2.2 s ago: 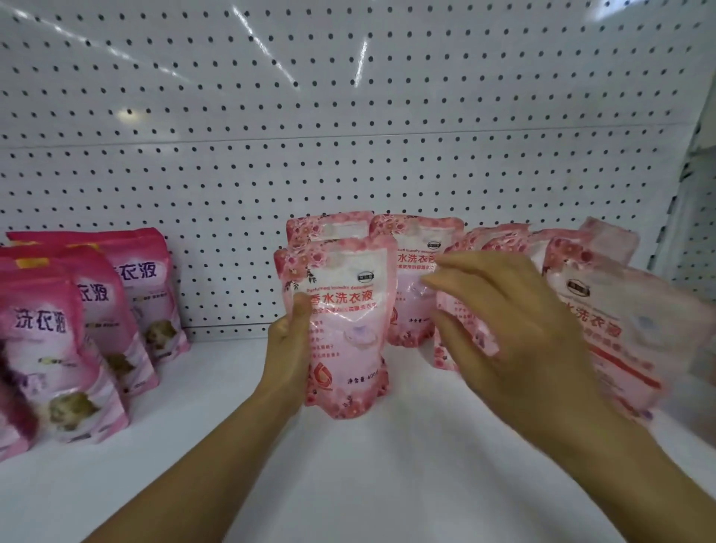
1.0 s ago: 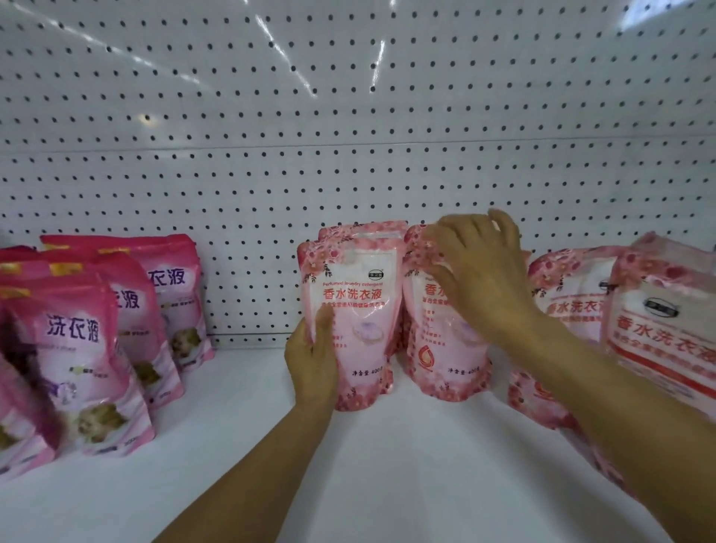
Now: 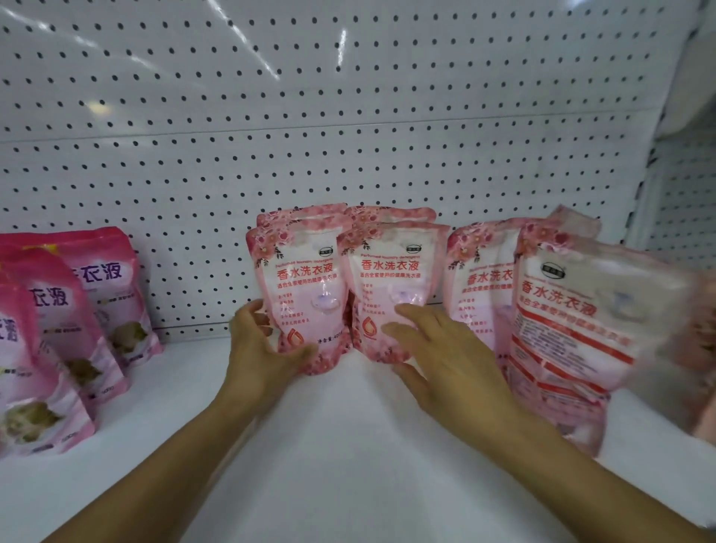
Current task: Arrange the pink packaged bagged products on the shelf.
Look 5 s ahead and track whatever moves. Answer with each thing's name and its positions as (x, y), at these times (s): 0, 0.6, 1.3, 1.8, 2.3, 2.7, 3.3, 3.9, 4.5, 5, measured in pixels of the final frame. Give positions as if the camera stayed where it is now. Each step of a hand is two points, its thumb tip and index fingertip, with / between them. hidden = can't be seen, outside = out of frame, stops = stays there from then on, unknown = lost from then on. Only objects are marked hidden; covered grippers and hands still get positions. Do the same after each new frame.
pink floral detergent pouch: (304, 296) (297, 236) stops
pink floral detergent pouch: (394, 289) (377, 290) stops
pink floral detergent pouch: (582, 336) (549, 380) (306, 337) (292, 345) (291, 345) (290, 347) (288, 348) (291, 351) (292, 348) (294, 344)
pink floral detergent pouch: (483, 286) (483, 286) (489, 301) (425, 316) (378, 284) stops
pink floral detergent pouch: (575, 222) (575, 222) (575, 222) (575, 222) (575, 222) (547, 302) (471, 352) (423, 338) (418, 335) (418, 338)
left hand: (315, 345)/(267, 304) (591, 450)/(504, 351) (279, 312)/(295, 340) (268, 329)/(286, 333) (267, 333)/(284, 331) (264, 329)/(283, 335) (285, 345)/(288, 339) (314, 406)/(304, 360) (321, 433)/(300, 368) (329, 431)/(286, 354)
right hand: (394, 367)/(391, 329) (557, 394)/(516, 403) (495, 316)/(501, 289) (423, 341)/(426, 320) (472, 296)/(513, 274) (538, 303)/(555, 307) (459, 424)/(462, 356) (401, 407)/(406, 347) (395, 426)/(414, 341) (396, 425)/(428, 345)

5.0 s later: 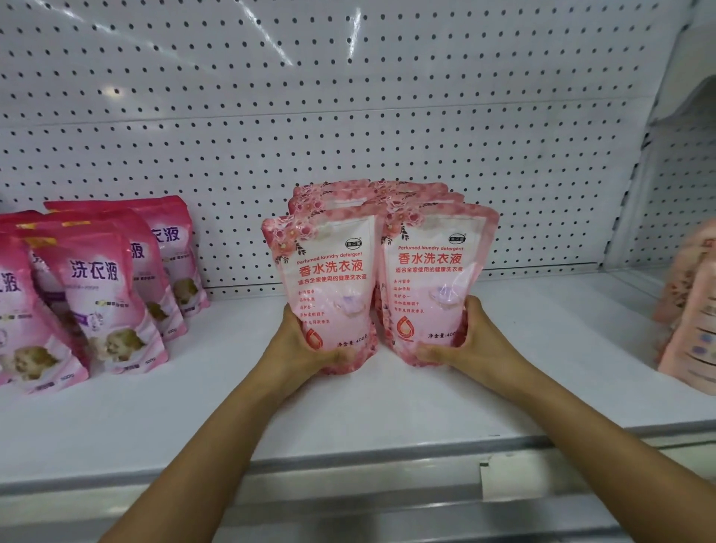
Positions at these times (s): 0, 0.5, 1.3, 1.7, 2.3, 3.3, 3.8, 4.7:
pink floral detergent pouch: (329, 291) (383, 289) stops
peach illustrated detergent pouch: (696, 330) (696, 330) outside (630, 301) (518, 236) (534, 236) (695, 196) (695, 196)
peach illustrated detergent pouch: hidden outside outside outside (669, 155) (609, 226) outside outside
peach illustrated detergent pouch: hidden hidden outside outside outside outside outside (681, 274)
peach illustrated detergent pouch: hidden hidden hidden outside outside outside outside (680, 255)
left hand: (359, 357)/(322, 301) (472, 329)/(470, 305) outside (610, 262)/(615, 265) (499, 211)/(503, 211) (504, 218)/(494, 212) (686, 255)/(661, 245) (690, 268)/(616, 258)
right hand: (413, 351)/(440, 295) (570, 294)/(561, 291) outside outside (646, 127)/(644, 131) (589, 203)/(575, 197) outside (677, 206)/(676, 195)

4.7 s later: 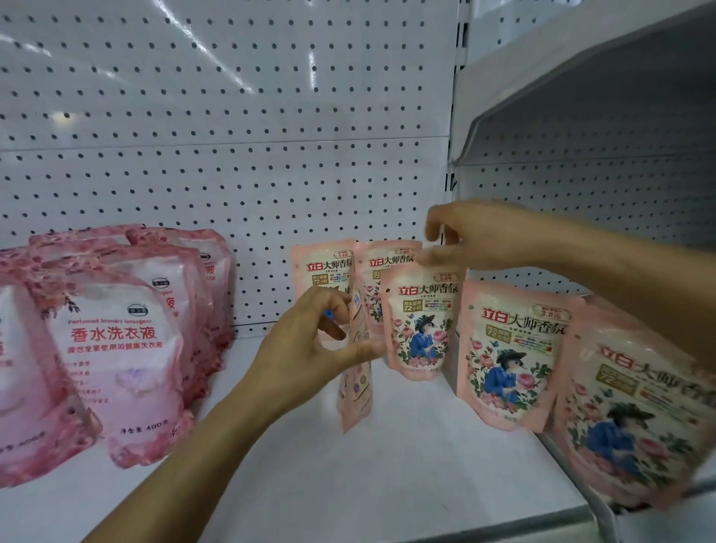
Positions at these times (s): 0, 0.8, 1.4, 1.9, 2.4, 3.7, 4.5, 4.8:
peach illustrated detergent pouch: (357, 358) (339, 345) (327, 330) (322, 312) (326, 305) (323, 259) stops
peach illustrated detergent pouch: (421, 319) (422, 321) (412, 317) (405, 302) (401, 299) hidden (408, 259) (408, 259)
peach illustrated detergent pouch: (511, 356) (511, 356) (511, 356) (511, 356) (511, 356) (488, 331) (340, 329) (351, 325)
peach illustrated detergent pouch: (632, 414) (632, 414) (632, 414) (632, 414) (632, 414) (620, 406) (441, 358) (443, 360)
peach illustrated detergent pouch: (630, 303) (630, 303) (630, 303) (630, 303) (630, 303) (640, 316) (422, 284) (416, 288)
left hand: (384, 346)/(347, 325) (390, 359)/(344, 324) (337, 356)/(324, 331) (325, 351)/(303, 330) (331, 342)/(309, 323) (456, 276)/(451, 274) (320, 282)/(328, 271) (390, 313)/(370, 282)
right hand: (417, 262)/(433, 247) (417, 283)/(420, 215) (414, 356)/(416, 331) (405, 338)/(422, 319) (404, 332)/(417, 314) (624, 396)/(635, 384) (437, 336)/(436, 329) (445, 347)/(465, 327)

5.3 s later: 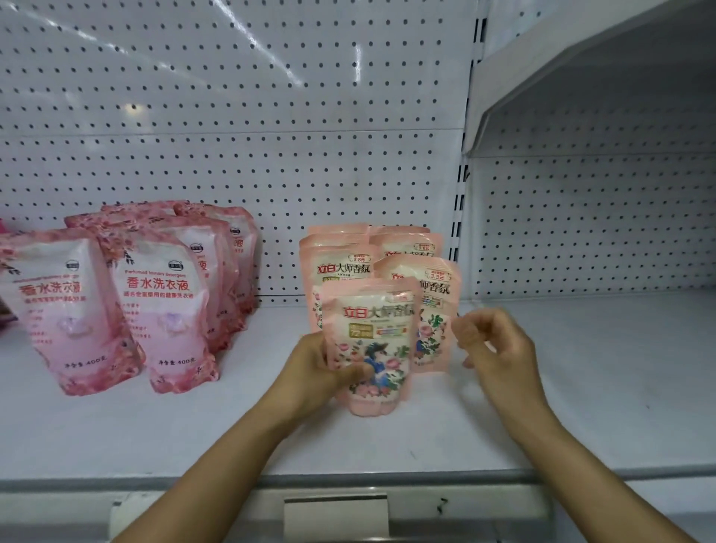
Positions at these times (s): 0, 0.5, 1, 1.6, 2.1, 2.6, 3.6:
peach illustrated detergent pouch: (371, 347) (341, 314) (345, 308) (341, 305) stops
peach illustrated detergent pouch: (428, 308) (425, 303) (417, 298) (419, 302) stops
left hand: (370, 371)/(372, 346) (349, 368)/(344, 331) (347, 358)/(338, 317) (342, 352)/(333, 314) (342, 354)/(327, 319) (304, 407)/(287, 364) (82, 376)/(81, 339)
right hand: (451, 322)/(456, 323) (422, 332)/(425, 312) (414, 325)/(416, 305) (419, 333)/(416, 313) (418, 341)/(419, 313) (445, 353)/(470, 319) (152, 377)/(192, 352)

